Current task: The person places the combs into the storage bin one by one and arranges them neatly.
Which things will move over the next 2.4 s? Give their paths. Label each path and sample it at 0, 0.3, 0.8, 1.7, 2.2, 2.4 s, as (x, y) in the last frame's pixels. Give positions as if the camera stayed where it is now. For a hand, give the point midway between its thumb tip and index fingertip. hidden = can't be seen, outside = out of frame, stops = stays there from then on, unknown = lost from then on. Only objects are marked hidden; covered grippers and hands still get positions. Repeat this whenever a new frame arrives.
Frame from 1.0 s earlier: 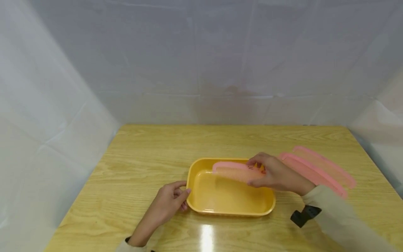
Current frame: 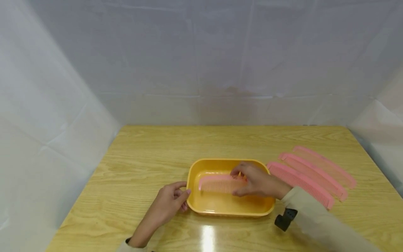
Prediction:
right hand: (226, 182) (225, 186) (225, 188) (226, 186) (235, 174) (241, 170)

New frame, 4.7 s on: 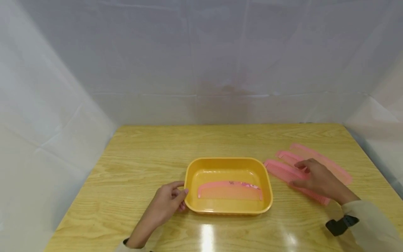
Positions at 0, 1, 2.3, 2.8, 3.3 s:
pink plastic comb: (297, 179) (297, 179) (296, 171) (292, 165) (281, 163)
right hand: (283, 174) (285, 177) (284, 169) (280, 164) (271, 162)

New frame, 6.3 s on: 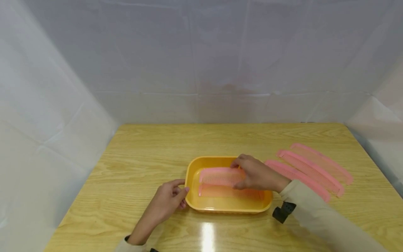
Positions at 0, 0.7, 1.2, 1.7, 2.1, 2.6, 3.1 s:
pink plastic comb: (233, 177) (232, 184) (231, 187) stops
right hand: (225, 177) (224, 181) (224, 184) (224, 184) (223, 185) (224, 185) (231, 174)

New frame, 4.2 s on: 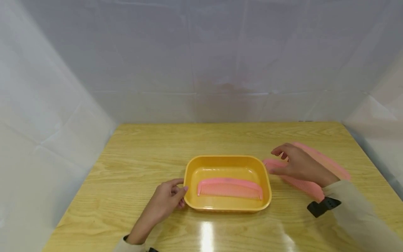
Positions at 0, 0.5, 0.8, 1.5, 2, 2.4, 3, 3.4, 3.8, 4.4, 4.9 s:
pink plastic comb: (297, 182) (297, 182) (297, 182) (296, 177) (295, 177) (295, 177) (295, 176) (296, 172) (295, 167) (289, 160) hidden
right hand: (262, 161) (273, 164) (279, 168) (284, 174) (285, 176) (286, 176) (286, 176) (287, 173) (286, 168) (279, 160) unknown

